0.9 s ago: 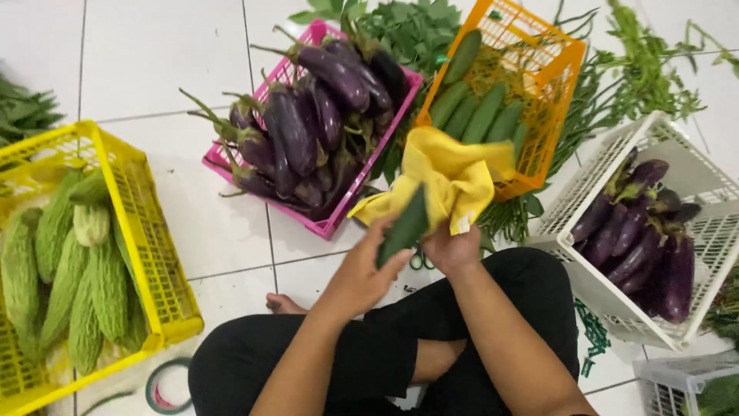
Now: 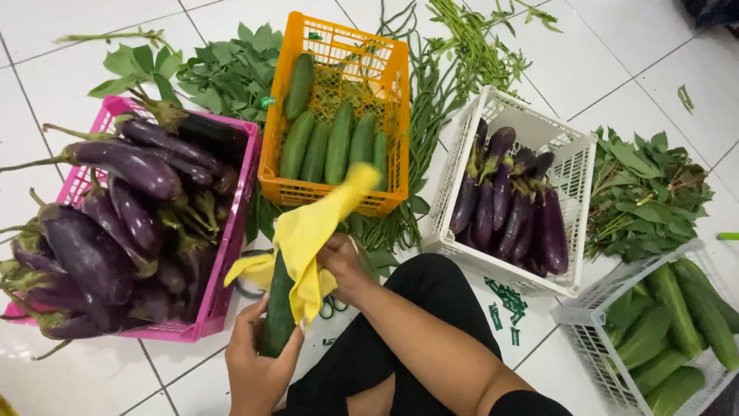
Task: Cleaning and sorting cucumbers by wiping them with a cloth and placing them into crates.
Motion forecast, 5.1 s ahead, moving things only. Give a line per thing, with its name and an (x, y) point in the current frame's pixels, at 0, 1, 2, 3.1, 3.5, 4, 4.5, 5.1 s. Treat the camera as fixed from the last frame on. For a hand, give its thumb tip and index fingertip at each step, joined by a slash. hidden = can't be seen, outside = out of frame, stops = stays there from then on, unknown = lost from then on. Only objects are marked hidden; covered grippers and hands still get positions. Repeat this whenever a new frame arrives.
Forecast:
dark green cucumber: (281, 303) (308, 343) (304, 334) (309, 319) (307, 316) (303, 317) (249, 315) (285, 289)
yellow cloth: (309, 237) (345, 280) (338, 271) (328, 247) (319, 253) (329, 250) (306, 269) (271, 268)
left hand: (299, 330)/(264, 300) (315, 365)/(310, 365) (322, 378)/(305, 336) (319, 363)/(293, 310) (313, 354)/(292, 306) (309, 355)/(287, 306) (252, 326)/(201, 299) (281, 319)/(257, 286)
right hand: (318, 257)/(312, 261) (331, 259)/(310, 263) (316, 229)/(297, 225) (320, 218)/(321, 202) (332, 221)/(321, 214) (364, 215)/(338, 223) (309, 241)/(300, 243) (299, 267)/(282, 266)

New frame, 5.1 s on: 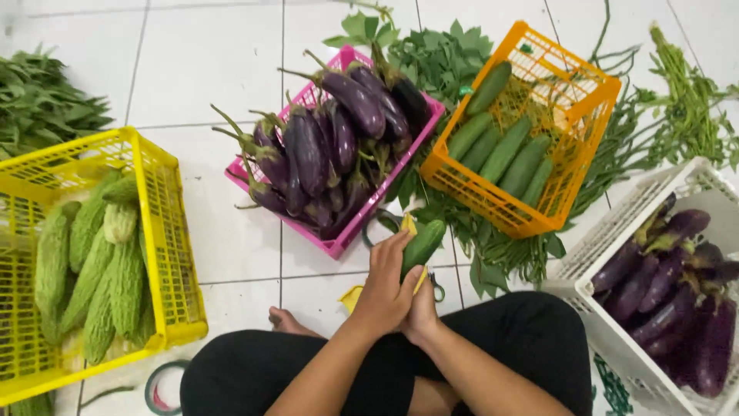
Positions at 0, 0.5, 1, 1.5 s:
dark green cucumber: (420, 250) (417, 260) (424, 265) (421, 266)
yellow cloth: (406, 231) (444, 243) (480, 232) (474, 223)
left hand: (422, 267)/(413, 232) (425, 289)/(411, 236) (423, 284)/(414, 265) (428, 287)/(416, 250)
right hand: (432, 240)/(414, 234) (465, 229)/(444, 216) (472, 221)/(493, 206) (468, 219)/(478, 206)

